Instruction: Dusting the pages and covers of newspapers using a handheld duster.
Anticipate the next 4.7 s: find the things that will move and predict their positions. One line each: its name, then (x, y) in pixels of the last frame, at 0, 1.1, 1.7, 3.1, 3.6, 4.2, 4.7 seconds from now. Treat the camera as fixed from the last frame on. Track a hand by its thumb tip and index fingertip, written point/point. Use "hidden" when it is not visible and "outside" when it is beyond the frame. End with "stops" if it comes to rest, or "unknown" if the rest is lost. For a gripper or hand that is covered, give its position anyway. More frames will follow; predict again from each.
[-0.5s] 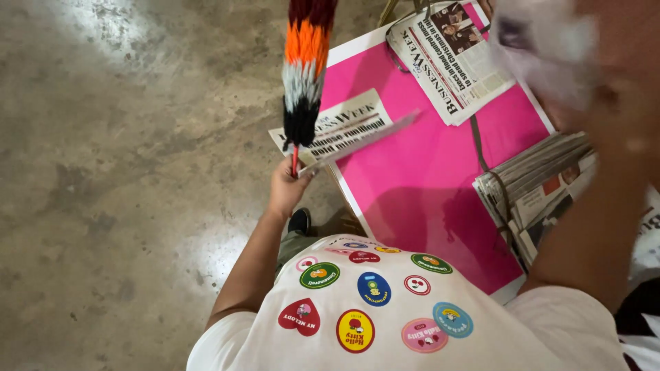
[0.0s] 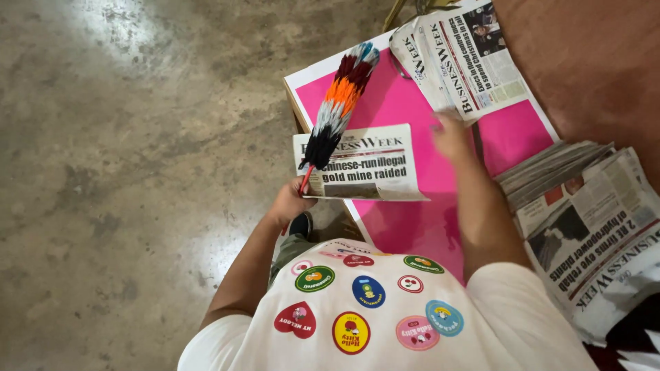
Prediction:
multicolored yarn duster with red handle: (335, 111) (450, 108) (359, 174) (415, 138) (413, 151) (454, 124) (491, 127)
folded BusinessWeek newspaper with gold mine headline: (359, 163) (382, 157) (387, 150) (376, 151) (374, 150) (388, 156) (408, 158)
left hand: (316, 202)/(304, 193) (342, 189)/(333, 181) (331, 175)/(329, 178) (320, 181)/(316, 181) (317, 179)/(313, 178) (359, 154)/(364, 151) (350, 125)/(341, 110)
right hand: (434, 131)/(434, 113) (413, 157)/(405, 161) (407, 220)/(403, 207) (439, 208)/(434, 192) (451, 209)/(444, 199) (465, 199)/(467, 191) (465, 213)/(471, 201)

